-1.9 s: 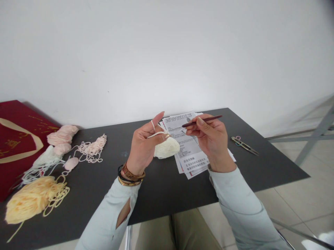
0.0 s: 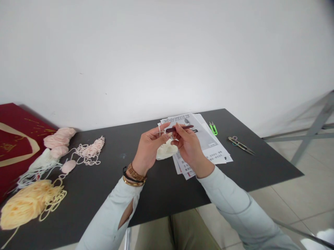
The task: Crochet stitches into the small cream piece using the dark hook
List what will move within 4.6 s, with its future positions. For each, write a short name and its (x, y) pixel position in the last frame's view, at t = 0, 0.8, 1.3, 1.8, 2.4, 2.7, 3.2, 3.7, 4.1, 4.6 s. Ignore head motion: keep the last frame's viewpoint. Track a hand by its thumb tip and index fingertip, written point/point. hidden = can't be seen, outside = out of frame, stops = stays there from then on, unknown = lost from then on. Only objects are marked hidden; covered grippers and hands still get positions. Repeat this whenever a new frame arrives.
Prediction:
dark red crochet hook: (177, 129) (181, 128) (185, 134) (187, 137) (187, 137) (186, 135) (184, 140) (180, 137) (180, 132) (180, 133)
small cream crochet piece: (168, 135) (167, 134) (167, 137) (169, 141) (170, 140) (169, 139) (165, 142) (161, 139) stops
left hand: (172, 134)/(170, 123) (170, 133)/(168, 123) (170, 135)/(172, 123) (168, 142)/(174, 124) (171, 142)/(176, 125) (168, 140)/(174, 123) (164, 141)/(169, 120) (160, 143)/(169, 120) (160, 139)/(167, 121) (159, 140)/(167, 121)
right hand: (177, 123)/(175, 127) (167, 134)/(166, 129) (171, 135)/(174, 132) (172, 139)/(175, 140) (173, 139)/(175, 140) (172, 138)/(174, 139) (168, 143)/(168, 140) (173, 136)/(169, 135) (174, 133)/(174, 132) (175, 132)/(175, 133)

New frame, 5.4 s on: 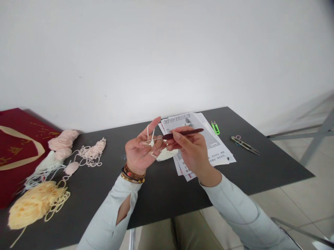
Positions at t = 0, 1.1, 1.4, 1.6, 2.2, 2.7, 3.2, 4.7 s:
dark red crochet hook: (176, 135) (171, 138) (171, 138) (171, 138) (171, 138) (170, 138) (170, 138) (181, 141)
small cream crochet piece: (152, 143) (148, 148) (148, 146) (147, 147) (147, 147) (148, 148) (150, 148) (163, 144)
left hand: (149, 144)/(159, 118) (145, 146)/(150, 123) (144, 145)/(150, 122) (144, 146)/(150, 122) (145, 143)/(147, 124) (146, 139)/(149, 124) (147, 143)/(153, 125) (159, 145)/(165, 118)
right hand: (174, 133)/(172, 131) (171, 136)/(170, 135) (172, 136)/(170, 136) (172, 136)/(171, 136) (172, 137)/(170, 136) (170, 136)/(169, 135) (171, 136)/(170, 136) (166, 143)/(167, 142)

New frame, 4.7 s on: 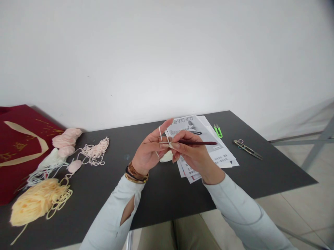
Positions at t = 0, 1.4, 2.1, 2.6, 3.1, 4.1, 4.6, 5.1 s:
dark red crochet hook: (189, 143) (192, 151) (192, 154) (192, 156) (192, 154) (192, 157) stops
small cream crochet piece: (170, 145) (172, 153) (171, 157) stops
left hand: (167, 146)/(172, 120) (168, 151)/(175, 122) (164, 156)/(175, 124) (164, 156)/(175, 123) (164, 154)/(175, 124) (162, 155)/(174, 125) stops
right hand: (174, 144)/(175, 143) (177, 155)/(179, 151) (177, 160)/(181, 158) (176, 163)/(180, 160) (175, 160)/(178, 156) (177, 163)/(177, 159) stops

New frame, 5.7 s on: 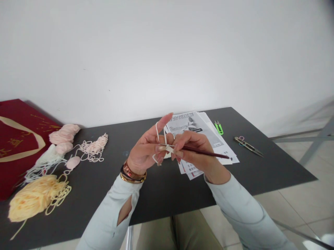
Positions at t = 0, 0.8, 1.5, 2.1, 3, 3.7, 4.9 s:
dark red crochet hook: (194, 151) (187, 135) (185, 131) (187, 129) (187, 130) (182, 135) (193, 135)
small cream crochet piece: (169, 149) (161, 137) (161, 136) (164, 131) (166, 131) (161, 139) (162, 148)
left hand: (165, 145)/(172, 114) (160, 136)/(165, 113) (158, 138)/(163, 110) (163, 134)/(160, 117) (165, 134)/(157, 107) (158, 138)/(161, 109) (158, 147)/(167, 119)
right hand: (176, 156)/(178, 153) (177, 133)/(181, 134) (184, 129)/(183, 130) (185, 127)/(182, 125) (185, 130)/(182, 126) (186, 134)/(178, 130) (201, 129)/(191, 134)

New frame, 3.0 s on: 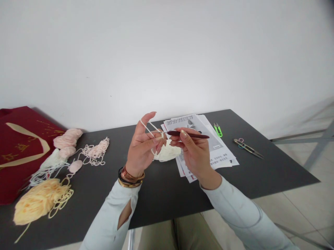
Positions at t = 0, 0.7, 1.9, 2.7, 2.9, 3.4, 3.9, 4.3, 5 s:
dark red crochet hook: (183, 134) (177, 139) (188, 139) (194, 143) (197, 144) (191, 159) (178, 157) (196, 155) (202, 139)
small cream crochet piece: (162, 135) (157, 143) (158, 152) (158, 151) (158, 149) (158, 143) (165, 137) (162, 139) (162, 143)
left hand: (162, 138)/(154, 113) (155, 143)/(157, 114) (154, 151)/(163, 124) (154, 149)/(164, 123) (154, 148)/(164, 121) (155, 144)/(161, 114) (163, 138)/(146, 107) (161, 139)/(151, 109) (159, 141)/(156, 108)
right hand: (181, 134)/(177, 130) (181, 138)/(174, 135) (194, 134)/(185, 138) (196, 140)/(188, 140) (195, 144)/(188, 143) (179, 159)/(177, 151) (175, 161)/(168, 155) (184, 154)/(181, 147) (203, 136)/(195, 136)

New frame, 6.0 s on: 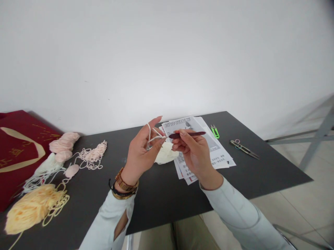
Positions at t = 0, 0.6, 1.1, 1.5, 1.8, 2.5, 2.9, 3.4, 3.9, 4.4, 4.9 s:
dark red crochet hook: (183, 135) (181, 136) (180, 136) (180, 134) (172, 152) (181, 138) (183, 137) (185, 136) (186, 136) (179, 136) (181, 139)
small cream crochet piece: (164, 138) (165, 140) (165, 140) (166, 139) (159, 143) (155, 138) (156, 139) (156, 141) (157, 144) (164, 141) (163, 137)
left hand: (166, 142)/(160, 118) (167, 139)/(160, 120) (167, 139)/(154, 117) (166, 138)/(149, 117) (162, 137)/(152, 120) (159, 140)/(152, 114) (158, 141)/(152, 114) (158, 143)/(153, 115) (160, 146)/(156, 117) (168, 142)/(160, 121) (166, 138)/(152, 120)
right hand: (180, 130)/(176, 132) (177, 132)/(175, 134) (178, 131)/(175, 132) (177, 131)/(174, 131) (171, 151)/(162, 147) (179, 136)/(177, 133) (182, 135)/(180, 132) (184, 134)/(182, 132) (186, 132)/(183, 132) (180, 130)/(177, 131) (175, 138)/(173, 134)

